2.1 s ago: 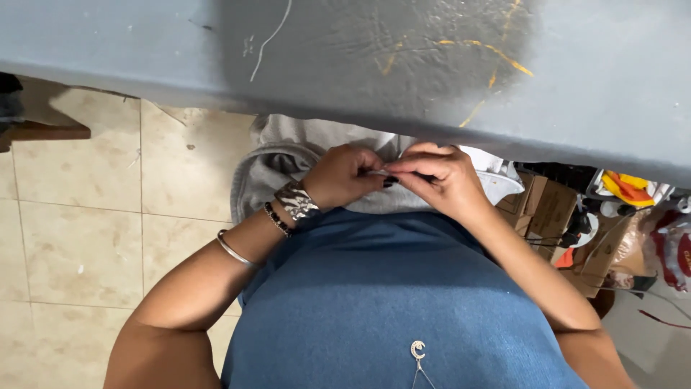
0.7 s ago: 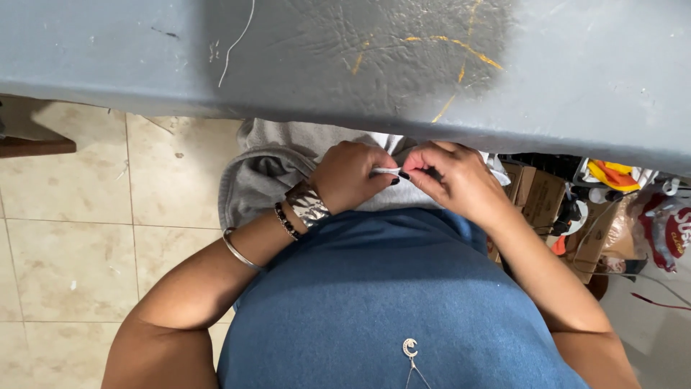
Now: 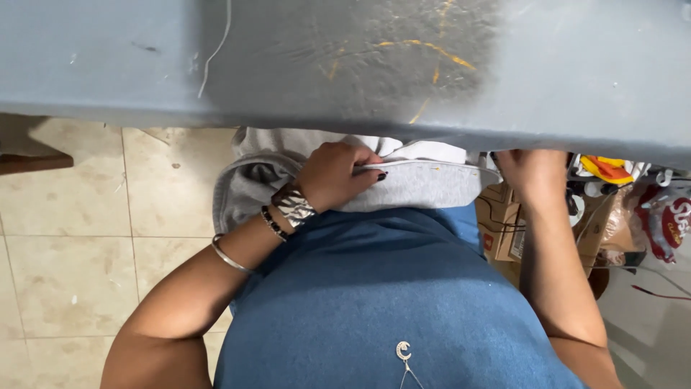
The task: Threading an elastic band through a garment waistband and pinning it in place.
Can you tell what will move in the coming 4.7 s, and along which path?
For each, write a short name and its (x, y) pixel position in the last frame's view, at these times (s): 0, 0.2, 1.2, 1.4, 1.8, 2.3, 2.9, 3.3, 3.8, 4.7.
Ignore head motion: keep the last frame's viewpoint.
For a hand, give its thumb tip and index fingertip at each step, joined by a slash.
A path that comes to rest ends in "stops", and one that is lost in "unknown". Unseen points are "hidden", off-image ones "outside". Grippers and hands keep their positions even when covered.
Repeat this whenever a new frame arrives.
light gray garment: (394, 184) (405, 185) (418, 184) (423, 185) (430, 192) (424, 193) (408, 190) (398, 182) (395, 175) (379, 174)
left hand: (380, 175)/(378, 165) (395, 177)/(388, 165) (409, 175)/(408, 161) (415, 176)/(415, 161) (429, 176)/(426, 162) (434, 179)/(432, 166) (437, 154)/(429, 148) (433, 162)/(427, 165) (434, 158)/(424, 160) (425, 158)/(416, 155)
right hand: (459, 149)/(467, 144) (440, 168)/(446, 163) (522, 142)/(528, 141) (508, 151)/(516, 152) (468, 170)/(468, 162) (446, 178)/(452, 171) (484, 179)/(485, 174) (661, 170)/(631, 122) outside unknown

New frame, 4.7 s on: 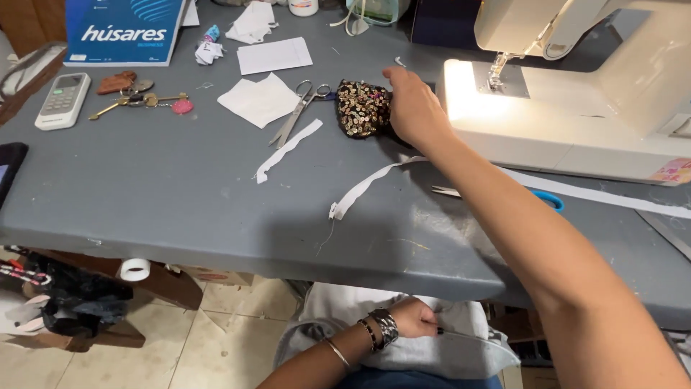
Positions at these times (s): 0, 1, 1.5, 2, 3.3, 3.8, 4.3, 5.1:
light gray garment: (405, 346) (405, 350) (418, 350) (421, 359) (422, 366) (423, 365) stops
left hand: (440, 332)/(434, 331) (438, 336)/(437, 337) (431, 329)/(434, 332) (442, 338)/(442, 336) (459, 346)/(446, 348) (457, 342)/(441, 343) (457, 348)/(442, 350) (454, 348)/(444, 347)

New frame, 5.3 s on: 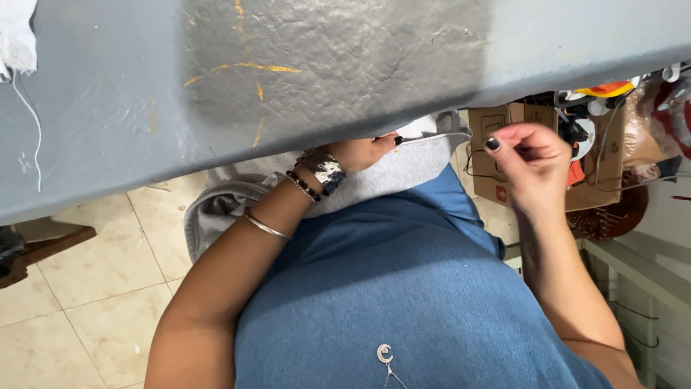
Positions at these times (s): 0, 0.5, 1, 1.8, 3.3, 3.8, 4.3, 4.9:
light gray garment: (373, 176) (363, 184) (363, 183) (363, 180) (356, 182) (351, 184) (348, 187) (345, 186)
left hand: (398, 136)/(384, 141) (382, 167)/(378, 155) (378, 163)/(380, 152) (367, 157)/(370, 146) (359, 158)/(362, 156) (359, 159)/(357, 160) (356, 153)/(346, 163) (359, 158)/(354, 167)
right hand: (483, 139)/(492, 133) (405, 160)/(405, 148) (418, 145)/(419, 144) (428, 136)/(426, 135) (402, 129)/(396, 135) (365, 113)/(364, 119) (409, 141)/(410, 137) (377, 169)/(380, 162)

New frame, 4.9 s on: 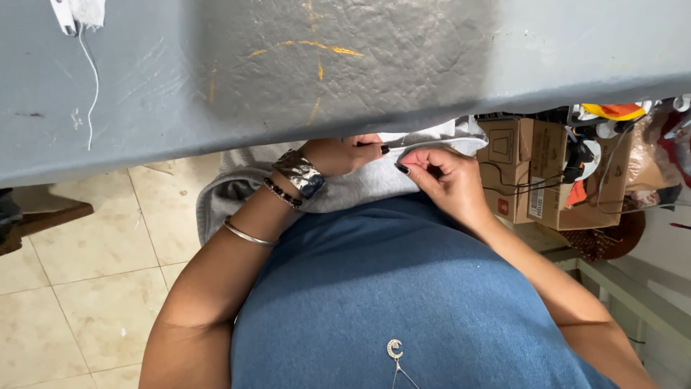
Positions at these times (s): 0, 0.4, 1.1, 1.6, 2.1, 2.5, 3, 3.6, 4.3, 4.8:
light gray garment: (365, 182) (365, 181) (365, 185) (368, 182) (375, 180) (370, 184) (376, 188) (396, 165) (381, 168) (369, 173)
blue-handled scissors: hidden hidden hidden hidden hidden hidden hidden outside outside (674, 10)
left hand: (382, 156)/(375, 164) (381, 157)/(371, 166) (376, 157)/(379, 157) (372, 157)/(374, 158) (381, 157)/(382, 157) (387, 157)/(387, 150) (394, 162)/(399, 138) (407, 127)/(396, 129) (391, 124)/(387, 105) (387, 123)/(403, 126)
right hand: (399, 167)/(403, 161) (399, 166)/(402, 162) (400, 161)/(402, 157) (437, 142)/(437, 141) (497, 124)/(509, 116) (406, 161)/(409, 156) (411, 179)/(419, 175) outside/(677, 56) unknown

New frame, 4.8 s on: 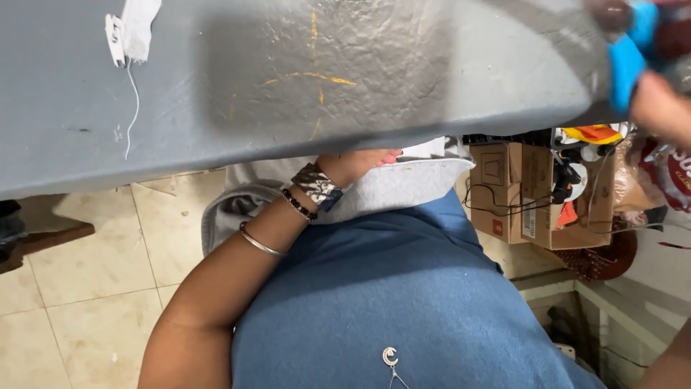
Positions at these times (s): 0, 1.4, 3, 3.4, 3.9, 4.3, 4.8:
light gray garment: (367, 192) (369, 195) (369, 182) (368, 186) (357, 188) (351, 190) (368, 186)
blue-handled scissors: (624, 54) (452, 183) hidden hidden hidden hidden hidden
left hand: (384, 147)/(399, 150) (411, 148)/(412, 157) (241, 206)/(245, 185) (304, 197)/(300, 177) (330, 190)/(325, 174) (330, 191)/(329, 177) (348, 184)/(345, 166)
right hand: (636, 86)/(628, 24) (472, 197)/(459, 174) unknown

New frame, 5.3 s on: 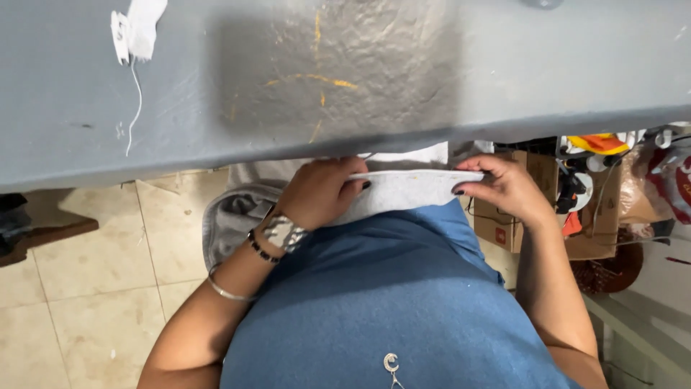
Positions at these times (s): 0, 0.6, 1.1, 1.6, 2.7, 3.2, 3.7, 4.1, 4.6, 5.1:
light gray garment: (378, 189) (342, 187) (338, 196) (351, 194) (322, 195) (324, 193) stops
left hand: (359, 184)/(362, 176) (270, 211)/(281, 199) (213, 217)/(224, 212) (245, 207)/(251, 182) (450, 189)/(456, 175) (461, 192)/(463, 188) (468, 209)/(470, 200) (465, 210)/(466, 201) (483, 207)/(489, 198) (476, 198)/(471, 198)
right hand: (454, 194)/(455, 171) (478, 167)/(482, 152) (495, 188)/(492, 179) (464, 196)/(461, 171) (468, 184)/(472, 175) (473, 191)/(479, 182) (481, 206)/(488, 189) (481, 208)/(484, 206) (487, 206)/(490, 202) (487, 205)/(492, 202)

